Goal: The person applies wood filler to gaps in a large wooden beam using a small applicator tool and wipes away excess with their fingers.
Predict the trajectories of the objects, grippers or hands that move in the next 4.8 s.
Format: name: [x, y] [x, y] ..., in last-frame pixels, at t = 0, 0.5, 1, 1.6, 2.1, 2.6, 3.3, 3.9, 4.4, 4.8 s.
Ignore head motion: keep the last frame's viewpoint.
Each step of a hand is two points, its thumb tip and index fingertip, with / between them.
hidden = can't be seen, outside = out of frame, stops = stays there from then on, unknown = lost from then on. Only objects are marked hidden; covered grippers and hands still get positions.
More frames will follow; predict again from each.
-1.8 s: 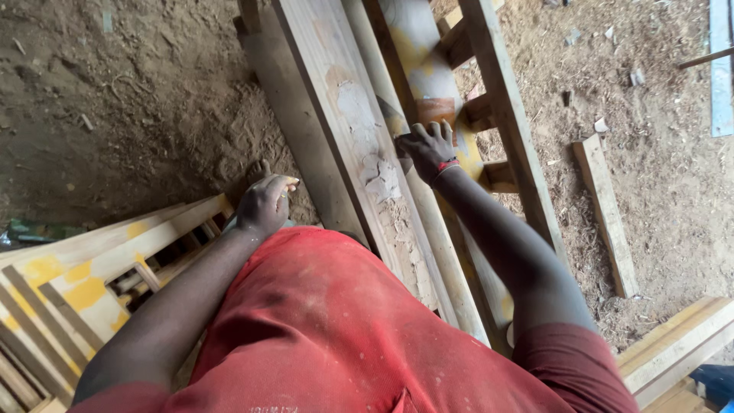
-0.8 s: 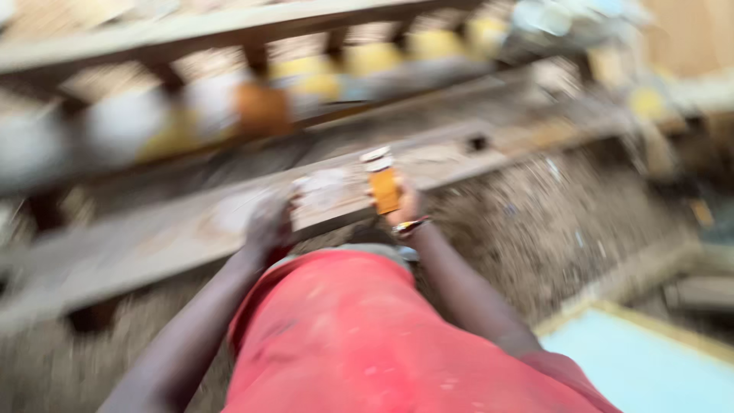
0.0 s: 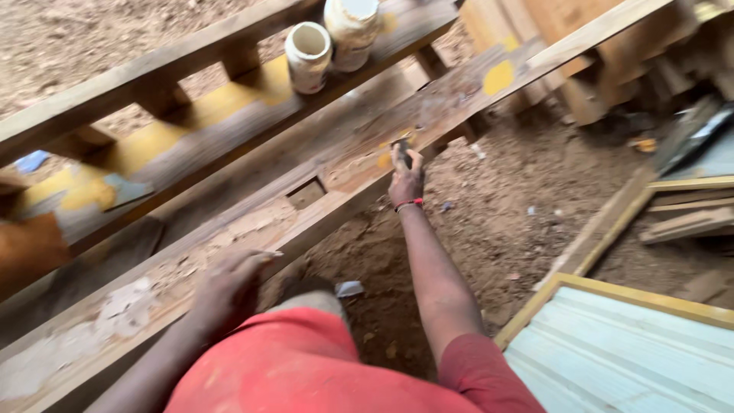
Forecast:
small orange and white scraper card: [401, 155] [369, 196] [334, 203] [307, 294] [223, 370] [143, 335] [34, 364] [69, 335] [48, 351] [31, 343]
left hand: [256, 274]/[272, 260] [285, 225]/[299, 216] [149, 311]/[164, 294] [91, 370]/[102, 357] outside outside outside outside outside outside
right hand: [400, 173]/[401, 144] [355, 205]/[368, 177] [341, 203]/[336, 194] [308, 289]/[304, 272] [217, 361]/[223, 350] [139, 350]/[147, 326] [11, 379]/[53, 361] [50, 339]/[83, 340] [22, 373]/[68, 345] [25, 362]/[40, 343]

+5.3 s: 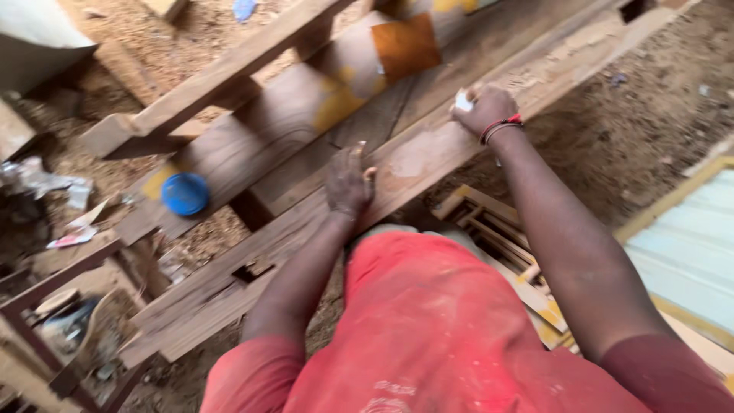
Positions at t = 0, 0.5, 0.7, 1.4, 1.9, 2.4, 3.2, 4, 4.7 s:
small orange and white scraper card: [463, 102] [471, 112] [444, 109] [543, 107] [578, 102] outside [643, 11] outside outside
left hand: [376, 166]/[361, 143] [367, 162]/[350, 138] [364, 159]/[349, 137] [332, 136]/[325, 119] [530, 128]/[522, 118] [587, 77]/[583, 69] outside outside outside
right hand: [452, 114]/[467, 102] [457, 123]/[474, 108] [441, 124]/[446, 113] [551, 114]/[545, 113] [580, 107]/[582, 112] outside [643, 12]/[651, 19] outside outside

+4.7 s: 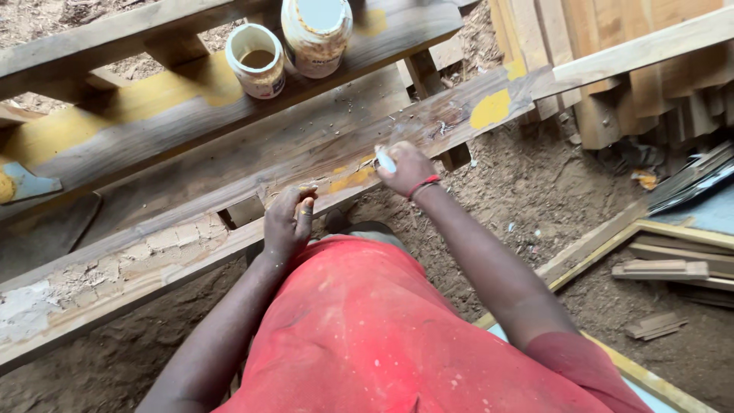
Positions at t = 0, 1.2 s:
small orange and white scraper card: [385, 161] [396, 188]
right hand: [380, 169]/[389, 159] [391, 200]/[398, 183]

